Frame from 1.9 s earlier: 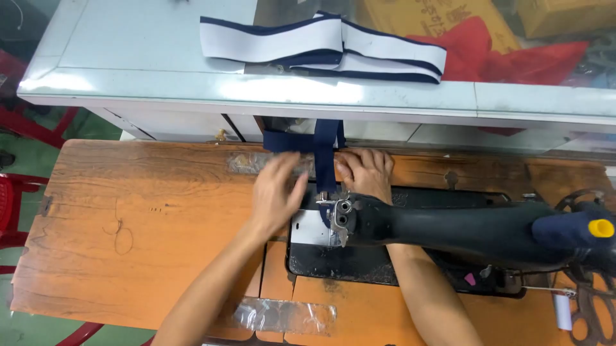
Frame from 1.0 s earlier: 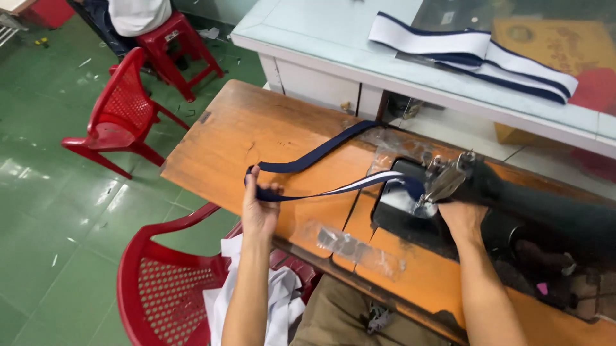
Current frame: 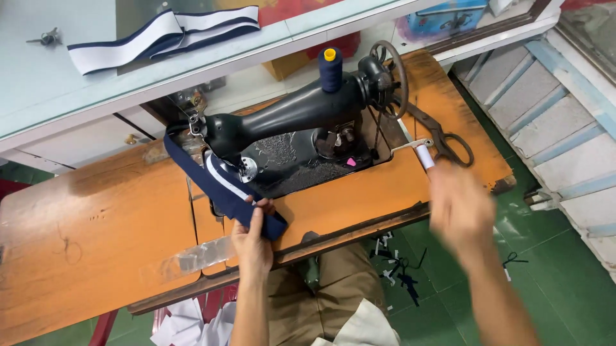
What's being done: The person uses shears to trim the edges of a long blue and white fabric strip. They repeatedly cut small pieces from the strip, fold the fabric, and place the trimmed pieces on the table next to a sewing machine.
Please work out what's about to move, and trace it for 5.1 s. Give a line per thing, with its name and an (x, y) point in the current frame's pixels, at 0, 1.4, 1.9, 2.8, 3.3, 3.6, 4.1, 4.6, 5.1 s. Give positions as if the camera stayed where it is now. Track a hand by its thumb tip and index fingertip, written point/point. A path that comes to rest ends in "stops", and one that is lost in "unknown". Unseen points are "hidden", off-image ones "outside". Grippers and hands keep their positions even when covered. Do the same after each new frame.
large dark metal shears: (436, 133) (169, 250) (168, 239) (243, 280) (229, 290) (249, 240) (218, 285) (235, 265) (270, 265)
navy and white fabric strip: (197, 175) (128, 211) (130, 232) (132, 232) (133, 230) (103, 233) outside outside (201, 287)
navy and white fabric strip: (234, 187) (181, 240) (201, 213) (182, 219) (178, 219) (165, 216) stops
left hand: (258, 211)/(251, 199) (108, 293)/(122, 278) (153, 281)/(196, 266) (126, 290)/(129, 265) (132, 287)/(129, 262) (36, 249)/(60, 239) outside (202, 340)/(194, 342) (176, 280)/(182, 263)
right hand: (432, 203)/(439, 208) (183, 298)/(184, 267) (192, 267)/(188, 238) (255, 278)/(249, 296) (249, 315)/(250, 318) (261, 288)/(256, 272) (225, 287)/(215, 309) (240, 325)/(241, 297) (283, 279)/(270, 287)

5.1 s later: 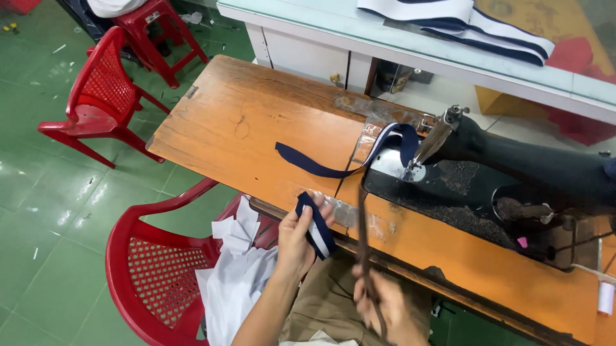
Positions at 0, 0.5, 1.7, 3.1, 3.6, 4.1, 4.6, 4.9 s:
large dark metal shears: (364, 255) (345, 271) (367, 265) (364, 261) (365, 259) (572, 280) (538, 293) (417, 270)
navy and white fabric strip: (317, 229) (324, 220) (324, 219) (314, 232) (317, 234) (437, 270) (389, 264) (341, 244)
left hand: (309, 209)/(315, 198) (315, 195)/(328, 185) (312, 191)/(325, 179) (329, 221)/(322, 229) (336, 222)/(319, 228) (375, 298)/(373, 291) (266, 244)/(267, 237) (331, 220)/(334, 214)
right hand: (372, 276)/(354, 272) (391, 303)/(348, 305) (370, 303)/(360, 291) (378, 304)/(371, 300) (374, 303)/(372, 299) (460, 272)/(497, 270) (468, 288)/(506, 287) (415, 316)/(438, 275)

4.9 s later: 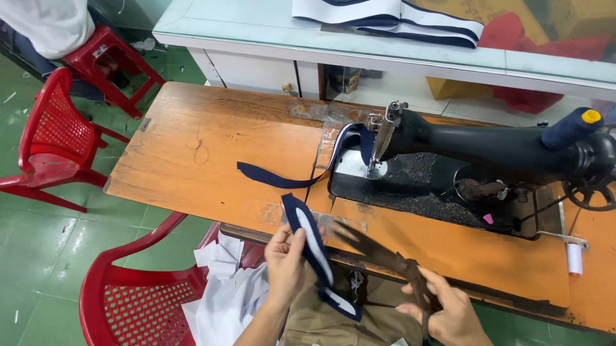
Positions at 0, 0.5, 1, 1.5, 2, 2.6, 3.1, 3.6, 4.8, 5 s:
large dark metal shears: (397, 264) (389, 262) (391, 262) (380, 261) (371, 263) (372, 260) stops
navy and white fabric strip: (316, 255) (321, 255) (321, 252) (330, 247) (333, 250) (329, 249) (338, 236) (334, 253) stops
left hand: (301, 232)/(304, 226) (315, 237)/(315, 218) (316, 236)/(315, 208) (327, 240)/(316, 207) (330, 241)/(316, 212) (319, 236)/(312, 207) (330, 240)/(323, 216) (320, 235)/(303, 207) (320, 239)/(298, 214) (321, 239)/(298, 216)
right hand: (401, 310)/(416, 266) (396, 303)/(411, 260) (400, 301)/(415, 260) (384, 304)/(401, 261) (376, 303)/(387, 264) (373, 301)/(390, 261) (369, 300)/(383, 262) (374, 301)/(388, 259) stops

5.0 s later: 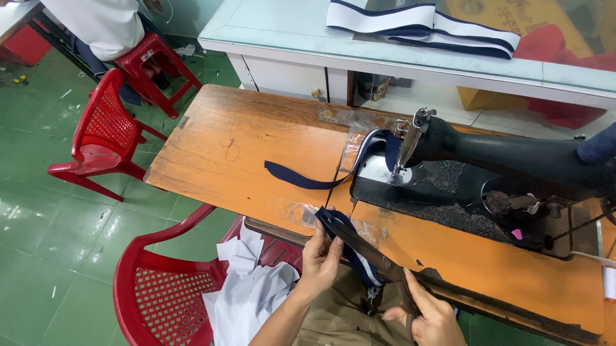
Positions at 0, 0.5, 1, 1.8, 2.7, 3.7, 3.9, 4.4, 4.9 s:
large dark metal shears: (386, 266) (385, 266) (413, 265) (369, 281) (387, 275) (386, 231) (398, 239) (404, 249) (402, 253)
navy and white fabric strip: (354, 255) (361, 255) (320, 237) (336, 251) (314, 225) (250, 171) stops
left hand: (340, 240)/(320, 215) (348, 243)/(333, 212) (325, 220)/(331, 221) (341, 234)/(334, 242) (301, 189)/(301, 199) (299, 157)/(286, 166) (300, 149)/(291, 156) (342, 205)/(345, 183) (341, 215)/(349, 195)
right hand: (391, 313)/(407, 270) (386, 311)/(403, 269) (415, 303)/(406, 282) (383, 311)/(370, 312) (399, 298)/(383, 299) (383, 268)/(383, 248) (387, 284)/(396, 258) (402, 294)/(428, 255) (403, 296)/(427, 258)

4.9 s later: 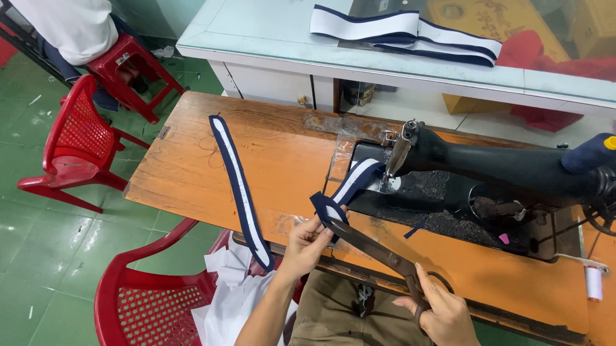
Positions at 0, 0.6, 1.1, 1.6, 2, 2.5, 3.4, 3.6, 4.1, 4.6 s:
large dark metal shears: (395, 261) (384, 260) (388, 260) outside (613, 276) outside (456, 211) (482, 237) (466, 221) (457, 215)
navy and white fabric strip: (346, 189) (341, 191) (341, 190) (339, 194) (339, 194) (339, 194) (369, 171) (363, 173) (340, 152) (356, 258)
left hand: (334, 231)/(341, 209) (347, 240)/(338, 209) (345, 236)/(333, 204) (312, 199)/(302, 178) (426, 269)/(435, 254) (405, 251)/(413, 239) (361, 180)/(362, 165) (354, 173)/(356, 172) (315, 145)/(313, 147) (354, 254)/(335, 263)
right hand: (398, 304)/(420, 266) (380, 301)/(406, 265) (388, 299)/(407, 265) (586, 334)/outside (584, 290)/(608, 285) outside (436, 216)/(432, 202) (416, 146)/(406, 142) (428, 213)/(423, 200) (468, 267)/(475, 236)

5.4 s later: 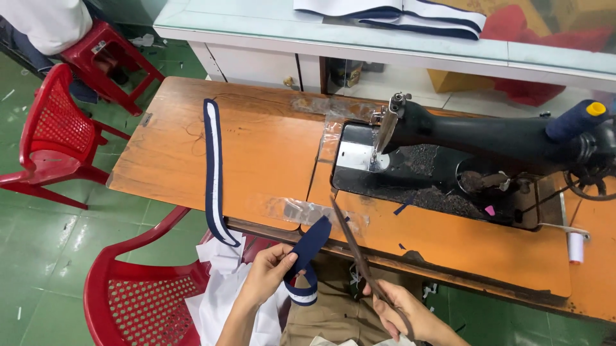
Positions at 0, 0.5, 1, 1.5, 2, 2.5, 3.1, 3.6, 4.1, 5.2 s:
large dark metal shears: (362, 264) (396, 206) (420, 207) (349, 259) (354, 248) (358, 249) (353, 261) (356, 262) (334, 270) (615, 301)
navy and white fabric strip: (306, 255) (353, 249) (371, 251) (348, 230) (338, 231) (339, 235) (309, 247) (309, 250) (326, 243) (371, 248)
left hand: (297, 254)/(301, 263) (360, 276)/(371, 260) (361, 241)/(376, 213) (320, 183)/(331, 171) (328, 188)/(340, 178) (332, 196)/(336, 184) (317, 230)/(303, 234) (320, 224)/(307, 230) (300, 212)/(309, 196) (369, 234)/(373, 237)
right hand: (367, 300)/(363, 297) (359, 254)/(380, 227) (377, 250)/(403, 228) (379, 288)/(344, 292) (388, 271)/(350, 279) (386, 280)/(355, 278) (376, 311)/(363, 294) (370, 305)/(363, 302) (351, 300)/(347, 303) (574, 314)/(563, 288)

